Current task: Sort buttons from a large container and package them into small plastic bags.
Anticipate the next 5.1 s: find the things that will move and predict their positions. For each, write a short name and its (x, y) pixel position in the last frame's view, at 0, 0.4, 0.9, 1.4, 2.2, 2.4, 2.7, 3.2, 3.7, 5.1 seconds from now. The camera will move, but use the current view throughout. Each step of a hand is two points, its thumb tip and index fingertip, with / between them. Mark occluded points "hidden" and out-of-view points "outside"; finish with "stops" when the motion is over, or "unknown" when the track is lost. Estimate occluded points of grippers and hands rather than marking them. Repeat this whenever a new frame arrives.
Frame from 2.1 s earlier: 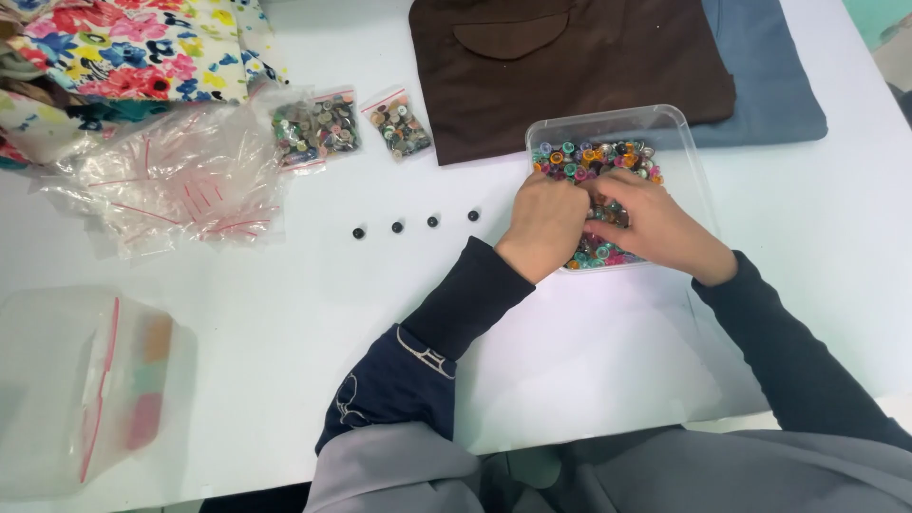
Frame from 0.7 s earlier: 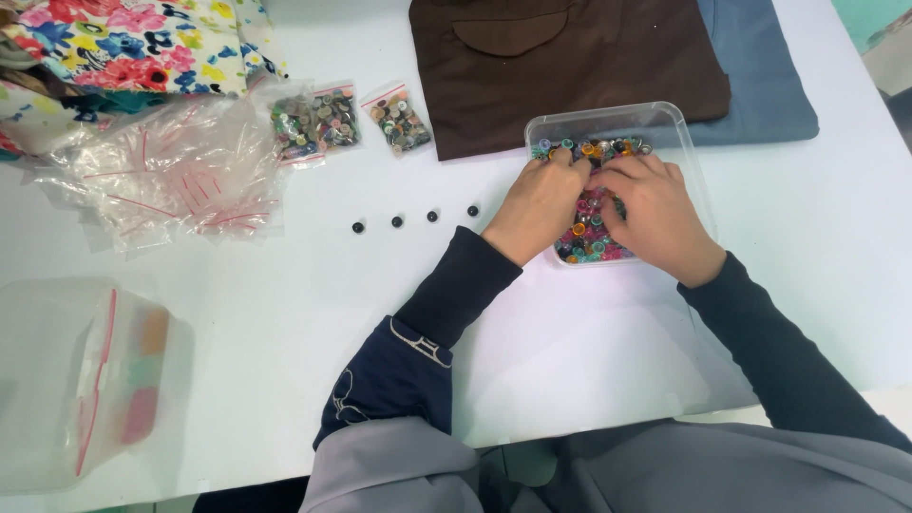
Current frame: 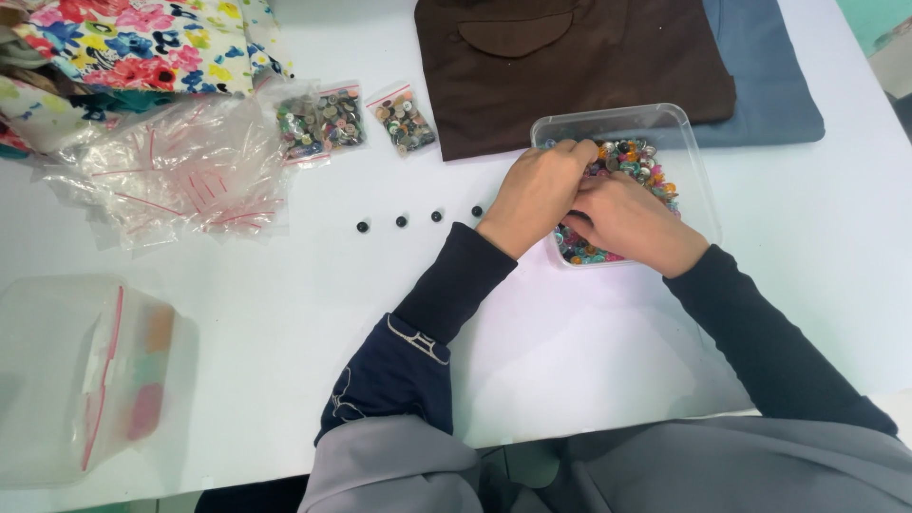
black round button: hidden hidden hidden hidden hidden (457, 283) (457, 248) (476, 224) (477, 224) (485, 217)
left hand: (575, 175)/(587, 164) (589, 190)/(602, 166) (598, 188)/(592, 190) (576, 195)/(581, 189) (445, 238)/(443, 229) (439, 240)/(433, 234) (438, 235)/(431, 231) (439, 238)/(438, 227) (438, 239)/(437, 228) (567, 229)/(565, 219)
right hand: (568, 219)/(568, 218) (601, 185)/(592, 176) (599, 203)/(581, 184) (597, 196)/(591, 185) (555, 209)/(559, 185) (462, 287)/(455, 279) (455, 250)/(457, 241) (475, 231)/(478, 222) (471, 232)/(477, 222) (600, 210)/(578, 198)

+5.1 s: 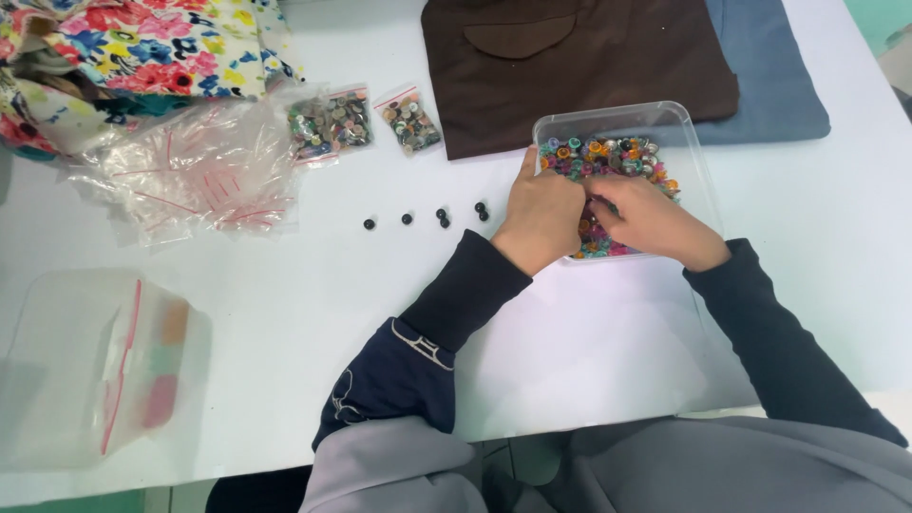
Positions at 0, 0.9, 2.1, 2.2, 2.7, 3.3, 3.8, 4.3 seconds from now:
black round button: hidden hidden (526, 160) (482, 175) (368, 228) (365, 237) stops
black round button: hidden hidden hidden (583, 182) (427, 260) (405, 234) stops
left hand: (564, 227)/(562, 217) (570, 207)/(566, 206) (537, 165)/(530, 145) (489, 178)/(483, 161) (376, 230)/(369, 225) (371, 239)/(366, 232) (371, 247)/(366, 206) (370, 245)/(369, 216)
right hand: (595, 207)/(574, 196) (594, 200)/(582, 195) (585, 192)/(578, 177) (583, 193)/(576, 175) (427, 264)/(426, 250) (399, 241)/(416, 231) (403, 241)/(398, 214) (407, 241)/(390, 227)

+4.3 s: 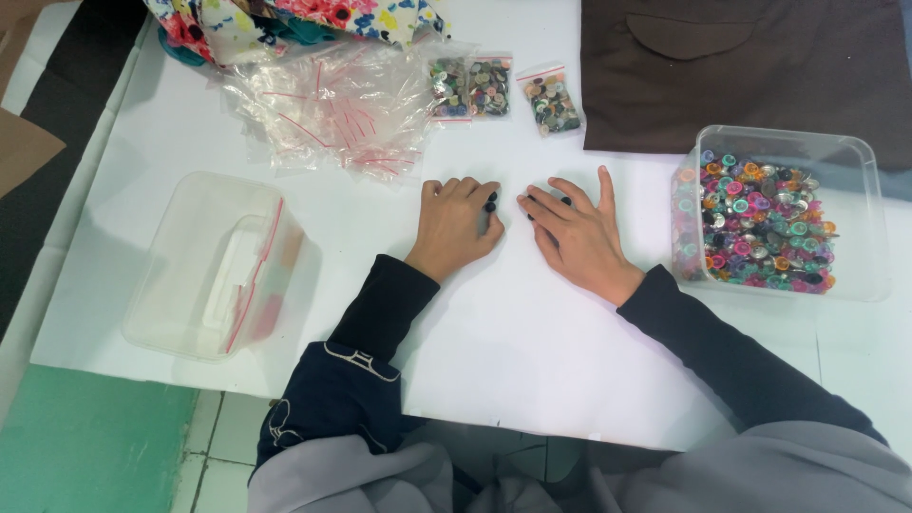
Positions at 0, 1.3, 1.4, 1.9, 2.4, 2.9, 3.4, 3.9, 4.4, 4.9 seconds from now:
left hand: (493, 216)/(497, 187) (501, 217)/(506, 191) (502, 216)/(506, 187) (570, 216)/(579, 188) (708, 245)/(710, 224) (699, 228)/(698, 225) (730, 216)/(729, 215) (699, 214)/(713, 205) (711, 207)/(711, 208) (768, 208)/(767, 209)
right hand: (536, 221)/(521, 203) (540, 219)/(522, 203) (540, 217)/(523, 200) (618, 240)/(609, 215) (737, 271)/(737, 222) (732, 241)/(724, 219) (801, 214)/(770, 190) (825, 195)/(803, 169) (812, 194)/(786, 178) (821, 192)/(799, 177)

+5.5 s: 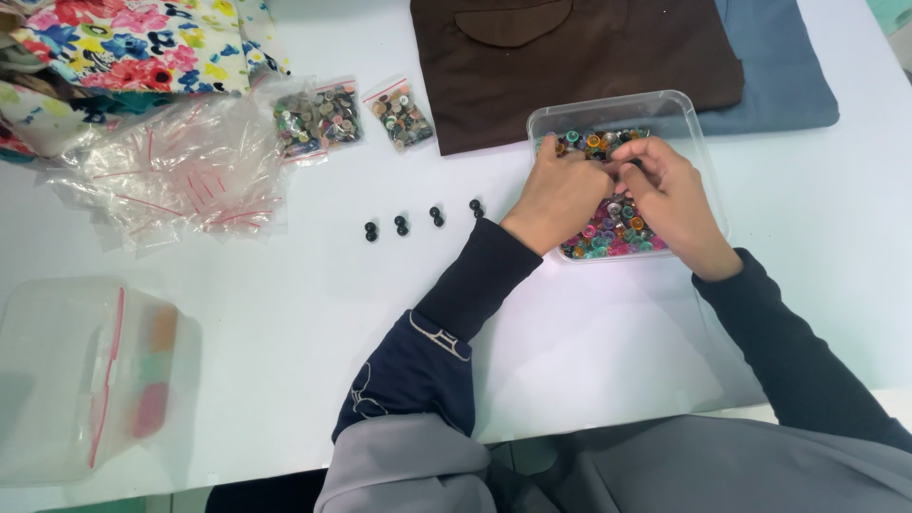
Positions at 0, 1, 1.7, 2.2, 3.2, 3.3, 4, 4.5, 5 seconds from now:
black round button: hidden hidden hidden (352, 209) (305, 240) (302, 241) hidden hidden (301, 242)
black round button: hidden hidden hidden (393, 220) (317, 228) (316, 229) hidden hidden (298, 237)
small clear zip bag: hidden hidden hidden hidden hidden hidden (248, 212) (265, 224) (242, 229)
left hand: (579, 192)/(593, 200) (561, 185)/(572, 177) (574, 175)/(587, 151) (366, 215)/(357, 202) (318, 247)/(315, 234) (319, 248)/(314, 233) (254, 238)/(255, 224) (263, 235)/(256, 226) (243, 247)/(229, 242)
right hand: (627, 167)/(613, 157) (608, 192)/(602, 189) (581, 182)/(582, 167) (406, 224)/(396, 213) (335, 234)/(323, 222) (334, 236)/(320, 221) (266, 235)/(250, 211) (269, 228)/(269, 218) (258, 222)/(246, 191)

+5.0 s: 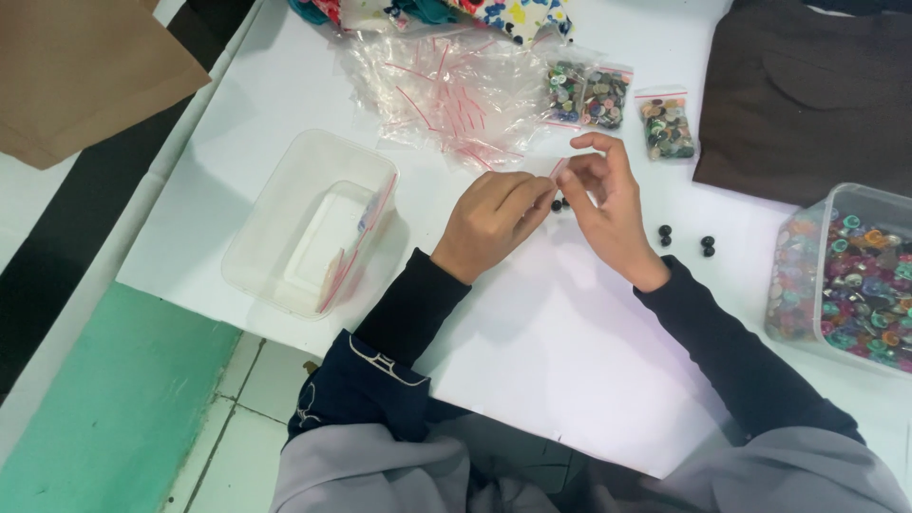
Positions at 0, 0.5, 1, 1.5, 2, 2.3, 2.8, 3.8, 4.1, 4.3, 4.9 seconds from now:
black round button: (556, 205) (556, 205) (556, 205) (556, 205) (556, 205) (556, 205) hidden hidden (595, 168) (616, 159) (537, 249)
black round button: (566, 201) (566, 201) (566, 201) (566, 201) (566, 201) (566, 201) hidden hidden (602, 168) (621, 156) (540, 254)
small clear zip bag: (556, 175) (569, 205) (565, 207) (564, 206) (563, 207) (560, 206) (552, 226) (512, 187) (521, 194) (542, 220) (555, 227)
left hand: (548, 192)/(553, 183) (573, 222)/(580, 184) (576, 227)/(580, 171) (579, 224)/(579, 167) (584, 231)/(584, 168) (581, 224)/(578, 165) (570, 197)/(599, 210) (507, 146)/(540, 146) (517, 156)/(558, 158) (546, 185)/(587, 193) (549, 198)/(593, 203)
right hand: (566, 175)/(574, 143) (591, 197)/(579, 178) (598, 186)/(578, 180) (593, 206)/(582, 188) (582, 205)/(579, 195) (586, 195)/(583, 184) (575, 225)/(569, 215) (565, 214)/(551, 209) (599, 174)/(588, 161) (615, 169)/(610, 147) (603, 200)/(580, 195)

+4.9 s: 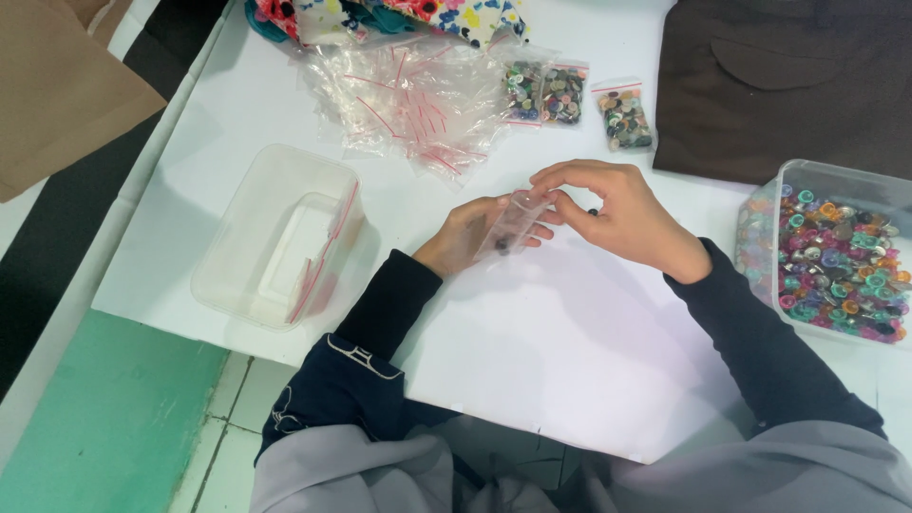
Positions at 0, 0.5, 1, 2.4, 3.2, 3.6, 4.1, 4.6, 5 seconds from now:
black round button: (594, 215) (594, 215) (594, 215) (621, 192) hidden hidden hidden hidden hidden
black round button: (630, 223) (630, 223) (630, 223) (630, 223) (630, 223) (614, 219) (592, 213) hidden hidden
black round button: (559, 218) (558, 218) (596, 195) hidden hidden hidden hidden hidden hidden
black round button: (593, 224) (593, 224) (593, 224) (616, 194) hidden hidden hidden hidden hidden
black round button: (500, 247) (492, 235) (530, 260) hidden hidden hidden hidden hidden hidden
black round button: (504, 251) (503, 236) (541, 259) hidden hidden hidden hidden hidden hidden
small clear zip bag: (513, 224) (493, 205) (544, 235) (551, 219) (554, 220) (553, 210) (564, 239) (558, 225) (557, 228)
left hand: (506, 196)/(553, 198) (474, 167)/(524, 167) (538, 212)/(580, 210) (548, 192)/(592, 201) (542, 187)/(592, 191) (536, 174)/(583, 175) (563, 217)/(600, 222) (550, 195)/(596, 199) (552, 198)/(597, 200)
right hand: (553, 194)/(531, 191) (566, 223)/(551, 212) (603, 205)/(593, 190) (617, 202)/(608, 191) (632, 227)/(627, 206) (627, 236)/(616, 224) (595, 225)/(586, 203) (647, 217)/(651, 196) (656, 239)/(646, 229)

